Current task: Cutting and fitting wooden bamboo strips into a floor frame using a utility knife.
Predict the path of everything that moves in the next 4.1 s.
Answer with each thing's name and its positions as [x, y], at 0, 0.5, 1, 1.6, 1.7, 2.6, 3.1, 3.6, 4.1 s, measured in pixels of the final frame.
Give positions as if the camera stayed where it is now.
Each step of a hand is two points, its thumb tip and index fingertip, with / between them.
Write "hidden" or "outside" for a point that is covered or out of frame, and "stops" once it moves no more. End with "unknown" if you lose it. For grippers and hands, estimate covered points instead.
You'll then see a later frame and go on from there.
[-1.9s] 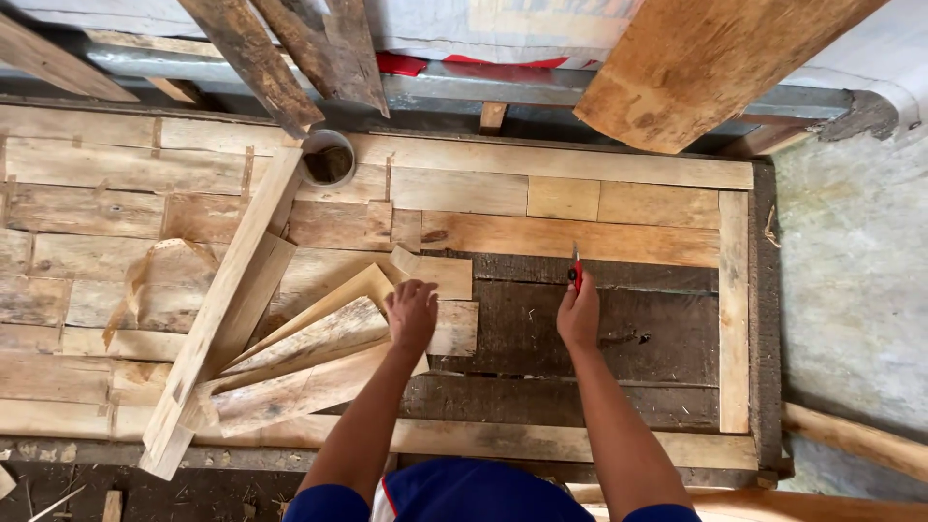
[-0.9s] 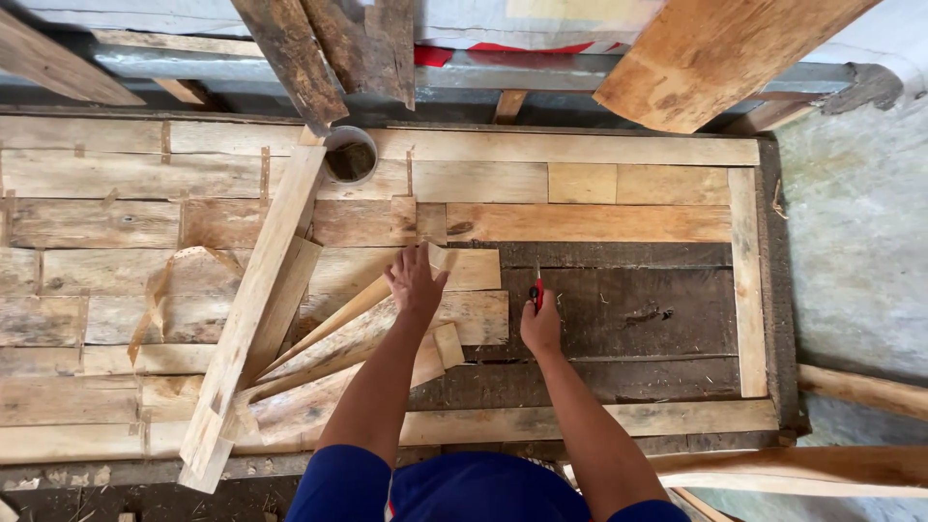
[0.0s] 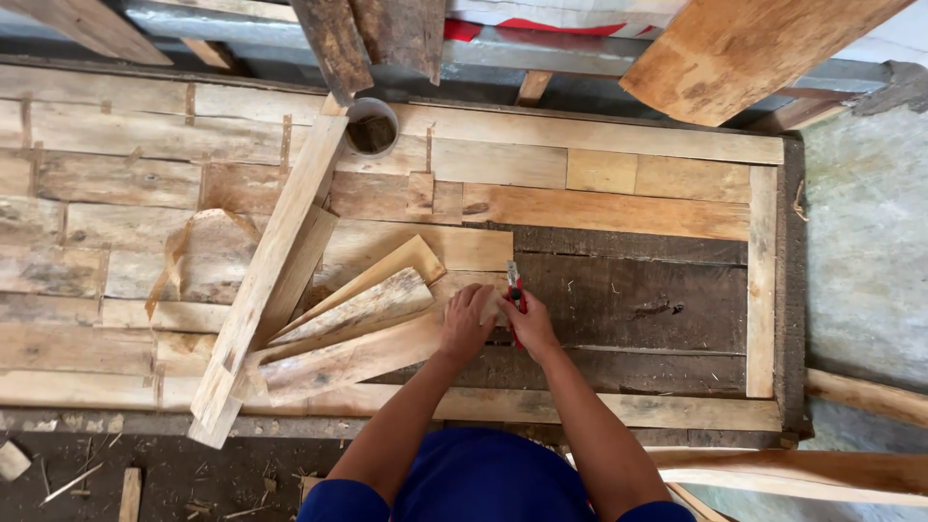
red utility knife: [516, 293] [528, 312] [495, 316] [464, 309] [464, 311] [514, 323] [538, 322] [529, 332] [551, 316]
short brownish wood strip with dark knots: [352, 361] [352, 361] [352, 361] [343, 362] [343, 362] [402, 337] [450, 337] [489, 339] [536, 341]
small wood offcut: [490, 304] [501, 318] [474, 335] hidden hidden [477, 338] stops
left hand: [494, 318]/[489, 284] [441, 320]/[442, 313] [426, 337]/[422, 334] [384, 342]/[375, 329] [382, 340]/[374, 332] [372, 311]/[380, 296] [424, 325]/[422, 321] [467, 344]/[464, 339] [479, 316]/[479, 327]
right hand: [501, 300]/[500, 299] [513, 320]/[514, 316] [480, 328]/[480, 322] [453, 316]/[453, 311] [452, 314]/[456, 318] [495, 315]/[496, 314] [527, 311]/[523, 304] [509, 332]/[510, 326] [537, 320]/[538, 315]

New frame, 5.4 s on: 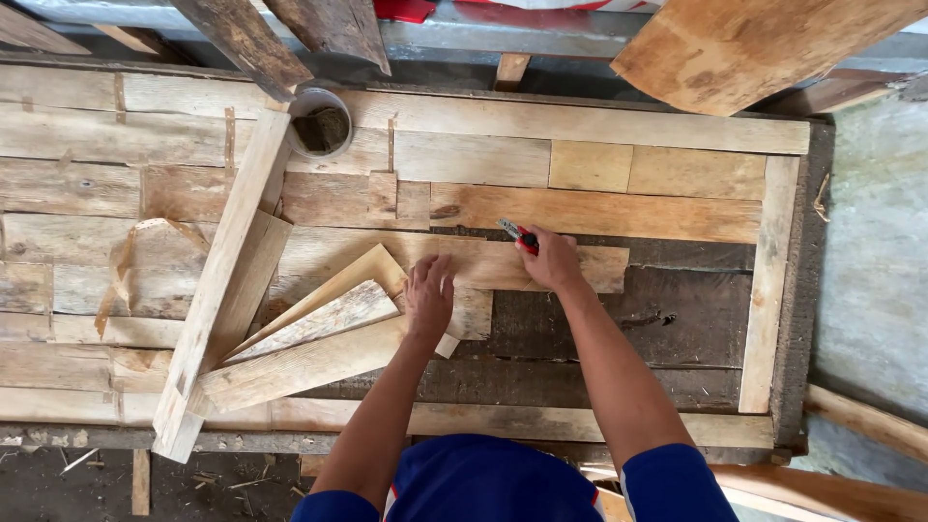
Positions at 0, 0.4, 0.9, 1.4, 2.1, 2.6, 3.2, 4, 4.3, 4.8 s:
red utility knife: [523, 239] [527, 240] [526, 245] [564, 256] [574, 236] [574, 234] [569, 237] [566, 258] [508, 306] [381, 275]
short brownish wood strip with dark knots: [531, 267] [533, 268] [534, 273] [567, 283] [584, 264] [582, 264] [578, 266] [576, 287] [527, 333] [512, 335]
left hand: [449, 277]/[447, 257] [440, 274]/[445, 258] [453, 280]/[449, 264] [457, 281]/[450, 267] [483, 293]/[484, 269] [485, 294]/[484, 269] [483, 294]/[482, 265] [471, 294]/[473, 273] [422, 299]/[422, 287] [302, 306]/[283, 285]
right hand: [516, 245]/[526, 234] [520, 246]/[528, 234] [518, 252]/[530, 236] [554, 261]/[561, 260] [569, 239]/[581, 237] [568, 237]/[578, 237] [564, 240]/[574, 238] [558, 260]/[568, 256] [498, 309]/[506, 299] [371, 282]/[376, 274]

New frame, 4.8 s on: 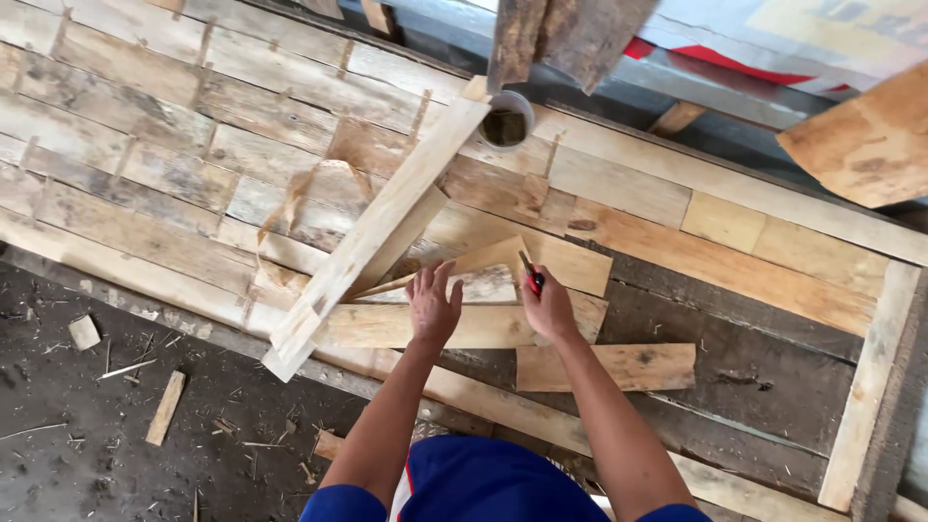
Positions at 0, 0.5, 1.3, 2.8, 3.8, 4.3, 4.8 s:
red utility knife: [534, 278] [453, 213] [428, 197] [728, 385] [783, 403] stops
wide pale wood strip: [394, 203] [394, 203] [389, 204] [687, 338] [745, 344] stops
left hand: [460, 283]/[452, 260] [406, 252]/[392, 230] [415, 260]/[413, 250] [576, 316]/[574, 308] [634, 319]/[631, 299] [638, 319]/[634, 307] [632, 319]/[627, 309]
right hand: [525, 281]/[527, 276] [435, 211]/[436, 211] [404, 196]/[413, 202] [717, 370]/[701, 373] [772, 387]/[771, 388] stops

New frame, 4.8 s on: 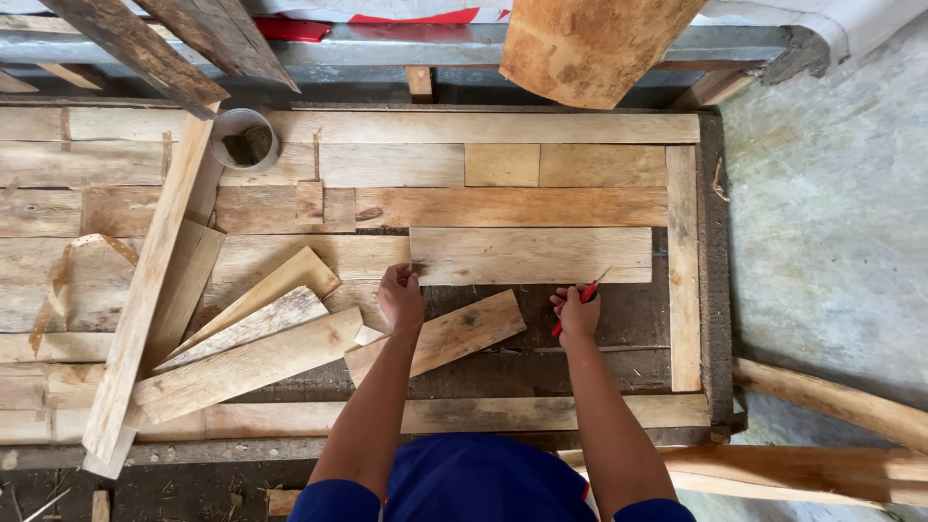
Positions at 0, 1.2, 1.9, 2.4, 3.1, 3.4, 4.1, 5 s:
red utility knife: [586, 293] [577, 290] [576, 290] [579, 291] [530, 311] [533, 313] [514, 328] [557, 284]
short brownish wood strip with dark knots: [438, 336] [438, 336] [438, 336] [438, 336] [430, 343] [432, 345] [453, 339] [508, 321]
left hand: [414, 275]/[407, 267] [428, 283]/[423, 269] [432, 284]/[428, 272] [423, 287]/[425, 275] [457, 370]/[444, 319] [455, 368]/[451, 323] [486, 357]/[460, 313] [399, 342]/[395, 320]
right hand: [573, 288]/[576, 286] [569, 286]/[583, 276] [567, 286]/[582, 276] [569, 289]/[583, 279] [523, 310]/[529, 298] [524, 312]/[531, 303] [497, 321]/[496, 318] [538, 278]/[551, 278]

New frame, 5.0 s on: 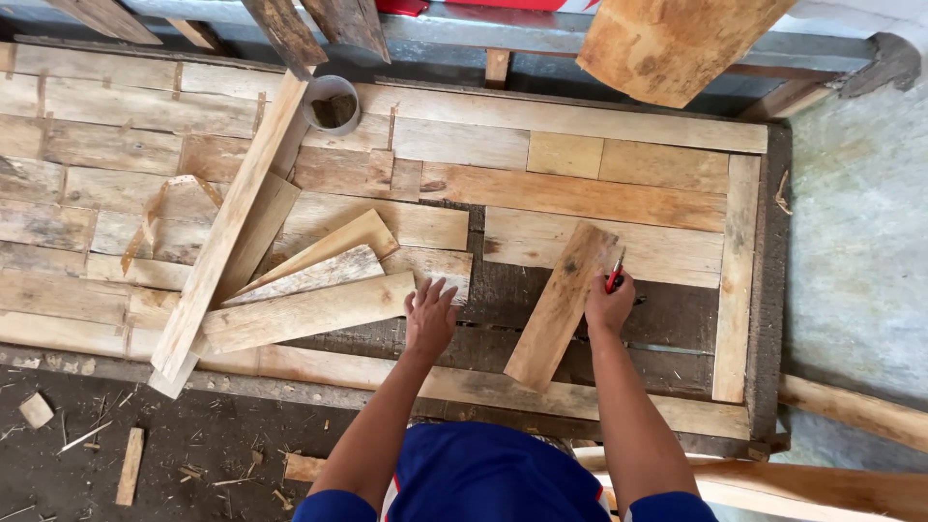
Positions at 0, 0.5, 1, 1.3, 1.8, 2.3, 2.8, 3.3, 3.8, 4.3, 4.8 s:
red utility knife: [615, 277] [527, 273] [480, 276] [450, 254] [417, 228] [425, 229] [417, 227] stops
left hand: [455, 308]/[454, 287] [399, 268]/[414, 244] [391, 248]/[402, 232] [399, 245]/[412, 223] stops
right hand: [597, 268]/[609, 272] [514, 272]/[528, 266] [465, 276]/[485, 269] [437, 262]/[455, 249] [412, 245]/[428, 218] [421, 247]/[438, 222] [414, 247]/[428, 219] stops

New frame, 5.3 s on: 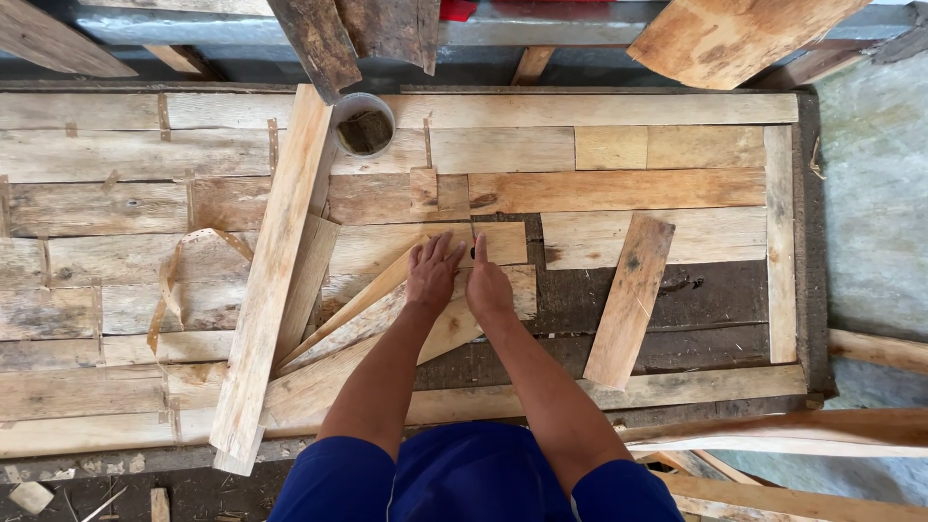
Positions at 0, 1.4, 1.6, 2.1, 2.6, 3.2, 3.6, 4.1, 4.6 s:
red utility knife: [474, 248] [474, 249] [474, 249] [476, 248] [475, 253] [474, 259] [475, 263] [476, 268] [477, 276]
right hand: [472, 274]/[487, 232] [475, 276]/[486, 233] [474, 276]/[486, 233] [475, 275]/[486, 233] [476, 276]/[487, 235] [475, 282]/[487, 242] [476, 286]/[488, 249] [476, 293]/[489, 254] [477, 303]/[490, 264]

